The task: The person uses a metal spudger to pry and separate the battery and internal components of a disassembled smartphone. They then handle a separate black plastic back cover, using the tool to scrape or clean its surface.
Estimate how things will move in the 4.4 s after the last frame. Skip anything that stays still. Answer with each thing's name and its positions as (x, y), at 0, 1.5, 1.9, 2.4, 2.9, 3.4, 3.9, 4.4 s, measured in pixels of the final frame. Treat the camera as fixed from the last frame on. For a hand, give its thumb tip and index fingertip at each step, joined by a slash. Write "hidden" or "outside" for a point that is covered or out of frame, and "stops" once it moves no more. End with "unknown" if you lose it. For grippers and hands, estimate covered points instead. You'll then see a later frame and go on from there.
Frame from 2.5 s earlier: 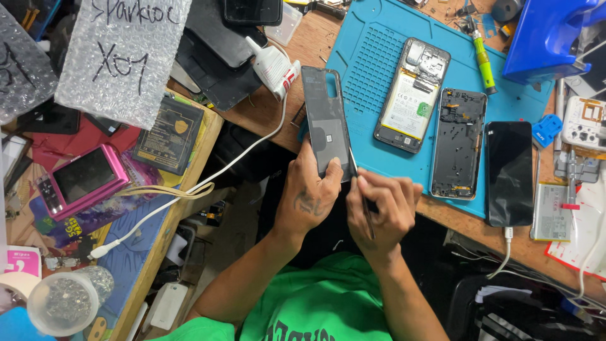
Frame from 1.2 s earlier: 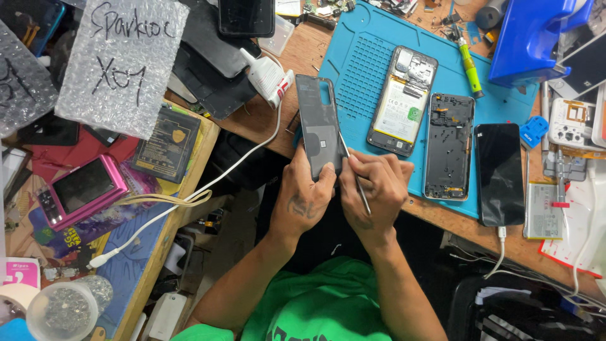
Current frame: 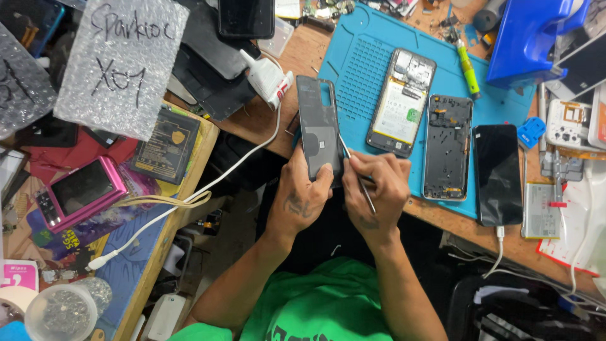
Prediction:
black phone back cover: (319, 129) (340, 222) (345, 182) (319, 169) (351, 196) (333, 169) (368, 188) (380, 185)
metal spudger tool: (358, 178) (388, 181) (387, 249) (378, 221) (400, 210) (388, 215) (404, 250) (402, 249)
left hand: (328, 165)/(325, 144) (344, 260)/(344, 233) (339, 215)/(338, 194) (337, 210)/(336, 190) (356, 233)/(358, 216) (342, 203)/(346, 188) (352, 210)/(362, 228) (351, 201)/(348, 210)
right hand: (347, 160)/(352, 164) (371, 164)/(362, 179) (360, 230)/(355, 236) (356, 215)/(353, 209) (377, 181)/(369, 195) (368, 221)/(369, 194) (382, 236)/(378, 229) (375, 223)/(371, 225)

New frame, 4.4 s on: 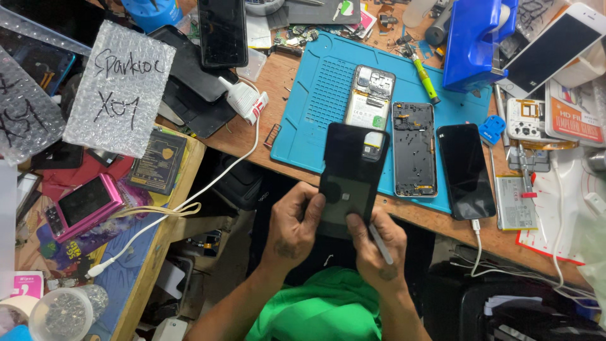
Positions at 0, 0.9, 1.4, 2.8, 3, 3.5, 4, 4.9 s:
black phone back cover: (349, 180) (336, 185) (327, 188) (353, 180) (347, 183) (331, 184) (338, 179) (338, 177)
metal spudger tool: (378, 239) (374, 243) (360, 233) (393, 238) (382, 245) (363, 231) (374, 221) (377, 220)
left hand: (323, 196)/(324, 206) (312, 185)/(312, 193) (318, 191)/(308, 195) (316, 186)/(317, 192) (322, 188)/(321, 190) (326, 191)/(313, 196) (327, 189)/(314, 187) (318, 201)/(308, 196)
right hand: (350, 216)/(348, 220) (344, 217)/(350, 222) (335, 223)/(341, 223) (363, 211)/(364, 217) (352, 215)/(357, 218) (336, 220)/(345, 219) (347, 212)/(357, 214) (349, 207)/(358, 210)

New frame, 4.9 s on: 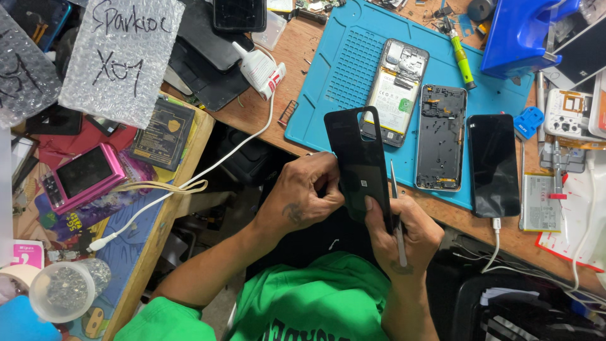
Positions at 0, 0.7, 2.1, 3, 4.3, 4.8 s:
black phone back cover: (359, 166) (379, 160) (356, 163) (368, 155) (388, 151) (368, 158)
metal spudger tool: (398, 216) (416, 221) (385, 214) (405, 225) (399, 229) (389, 214)
left hand: (336, 190)/(325, 184) (330, 171)/(335, 179) (349, 181)/(335, 184) (345, 192)/(335, 190) (350, 171)/(347, 173) (353, 174)/(343, 175)
right hand: (368, 199)/(378, 203) (389, 195)/(386, 199) (357, 204)/(368, 202) (373, 189)/(378, 193) (372, 193)/(378, 200) (362, 198)/(373, 201)

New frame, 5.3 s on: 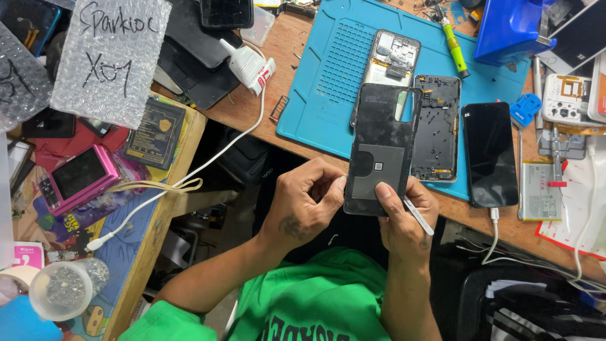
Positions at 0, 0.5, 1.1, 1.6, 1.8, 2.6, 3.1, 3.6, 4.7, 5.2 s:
black phone back cover: (383, 150) (365, 155) (356, 155) (379, 149) (375, 151) (353, 160) (359, 158) (375, 150) (311, 172) (328, 159)
metal spudger tool: (416, 213) (384, 223) (382, 207) (416, 209) (411, 210) (380, 211) (390, 206) (410, 209) (381, 187) (367, 190)
left hand: (344, 181)/(343, 185) (349, 173)/(336, 179) (343, 174)/(328, 175) (337, 163)/(330, 181) (342, 167)/(344, 170) (346, 177)/(330, 182) (337, 183)/(327, 177) (330, 167)/(328, 184) (317, 170)/(320, 175) (327, 149)/(319, 168)
right hand: (386, 190)/(385, 191) (356, 197)/(369, 205) (354, 194)/(366, 198) (388, 184)/(387, 188) (381, 185)/(380, 189) (350, 201)/(360, 206) (360, 195)/(369, 200) (384, 187)/(382, 190) (398, 224)/(382, 191) (356, 186)/(360, 172)

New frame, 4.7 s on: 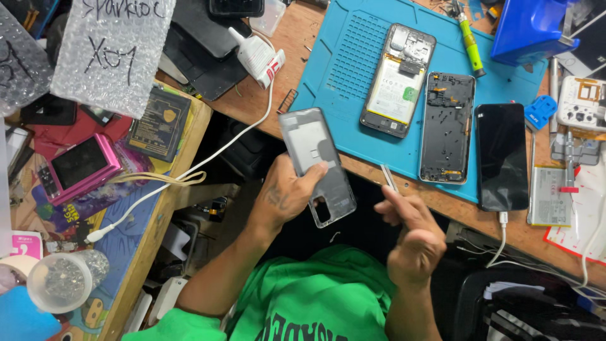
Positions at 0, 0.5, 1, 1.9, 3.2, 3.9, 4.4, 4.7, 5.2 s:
black phone back cover: (317, 166) (335, 153) (333, 152) (334, 151) (332, 153) (333, 152) (332, 152) (332, 154) (329, 175)
metal spudger tool: (392, 186) (376, 187) (369, 189) (361, 167) (365, 191) (362, 192) (365, 191) (371, 182) (370, 204)
left hand: (324, 164)/(326, 170) (335, 143)/(326, 162) (335, 143)/(332, 144) (334, 144)/(330, 148) (330, 142)/(331, 140) (333, 143)/(331, 144) (333, 142)/(329, 145) (332, 142)/(328, 147) (325, 186)/(327, 168)
right hand: (408, 225)/(392, 190) (364, 183)/(370, 169) (361, 175)/(360, 165) (355, 163)/(358, 151) (359, 194)/(362, 184) (357, 184)/(359, 174) (360, 185)/(362, 178) (365, 182)/(369, 169) (350, 192)/(352, 183)

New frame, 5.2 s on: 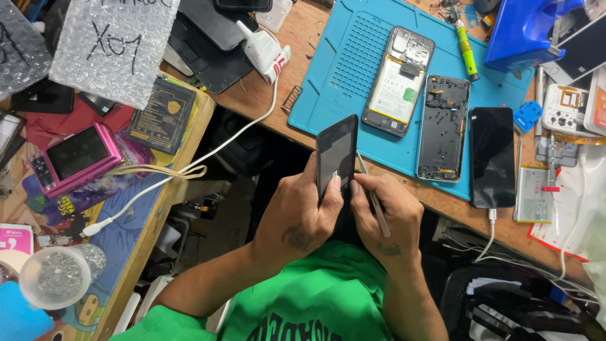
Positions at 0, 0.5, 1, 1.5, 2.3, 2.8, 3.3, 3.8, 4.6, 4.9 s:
black phone back cover: (337, 169) (336, 174) (312, 152) (335, 153) (340, 157) stops
metal spudger tool: (374, 197) (386, 190) (404, 199) (389, 170) (360, 157) (359, 148) (360, 153) (361, 148) (356, 136) (356, 135)
left hand: (337, 179)/(338, 160) (336, 169)/(337, 154) (315, 143)/(321, 154) (338, 140)/(306, 80) (337, 148)/(305, 79) (334, 151)/(310, 80) (332, 148)/(309, 84) (334, 150)/(311, 84) stops
right hand: (354, 186)/(357, 177) (367, 180)/(367, 180) (395, 222)/(389, 183) (386, 185)/(399, 159) (366, 183)/(361, 153) (365, 170)/(359, 143) (366, 178)/(361, 153) (363, 170)/(360, 146) (358, 159)/(356, 136) (358, 156)/(356, 133)

